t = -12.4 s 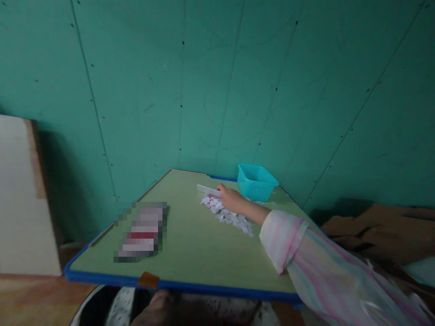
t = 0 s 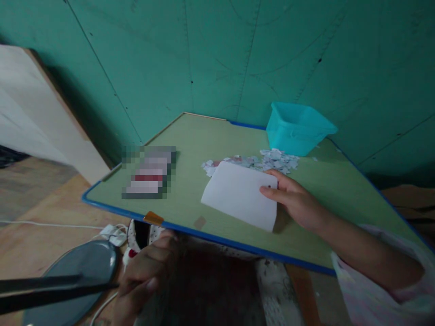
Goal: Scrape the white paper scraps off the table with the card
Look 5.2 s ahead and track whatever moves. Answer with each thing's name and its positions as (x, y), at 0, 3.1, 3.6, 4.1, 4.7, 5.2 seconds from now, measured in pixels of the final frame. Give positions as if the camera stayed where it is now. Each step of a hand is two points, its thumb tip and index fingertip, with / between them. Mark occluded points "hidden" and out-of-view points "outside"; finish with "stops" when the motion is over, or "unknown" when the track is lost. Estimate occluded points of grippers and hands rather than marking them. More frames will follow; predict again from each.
white plastic card: (240, 196) (267, 175) stops
right hand: (258, 189)/(256, 184) (287, 168)/(287, 165) (286, 168)/(288, 167) (286, 170)/(288, 167) (289, 169)/(290, 167) (286, 172)/(287, 169)

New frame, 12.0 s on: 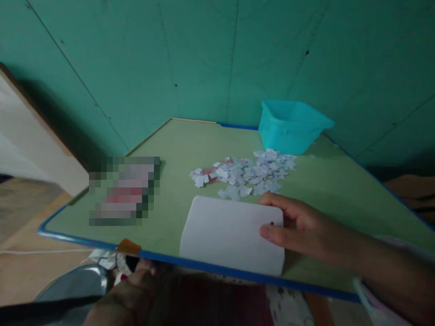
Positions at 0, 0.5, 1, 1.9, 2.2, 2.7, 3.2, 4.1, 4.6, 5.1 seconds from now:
white plastic card: (232, 235) (226, 246) (273, 176) (269, 181) (270, 181) (271, 176) (267, 179) (263, 189) (265, 187) (274, 184)
pile of white paper scraps: (245, 173) (245, 173) (245, 173) (245, 173) (245, 173) (245, 173) (245, 173) (212, 179) (212, 180) (217, 178)
right hand: (259, 233)/(252, 227) (256, 277)/(257, 272) (287, 181)/(278, 179) (280, 188)/(272, 187) (280, 190)/(272, 188) (281, 184)/(274, 184) (278, 185)/(271, 185) (277, 194)/(271, 195) (277, 193)/(271, 193) (285, 189)/(279, 189)

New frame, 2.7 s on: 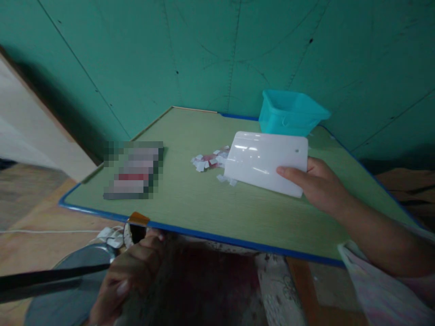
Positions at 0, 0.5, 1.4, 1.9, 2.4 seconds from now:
white plastic card: (266, 162) (263, 165) (259, 173) (260, 171) (269, 169)
left hand: (121, 297)/(140, 295) (128, 304)/(145, 300) (123, 292)/(142, 297) (127, 296)/(145, 298) (125, 291)/(143, 298)
right hand: (274, 169)/(269, 170) (272, 169)/(266, 170) (270, 177)/(266, 178) (271, 176)/(266, 177) (278, 173)/(273, 174)

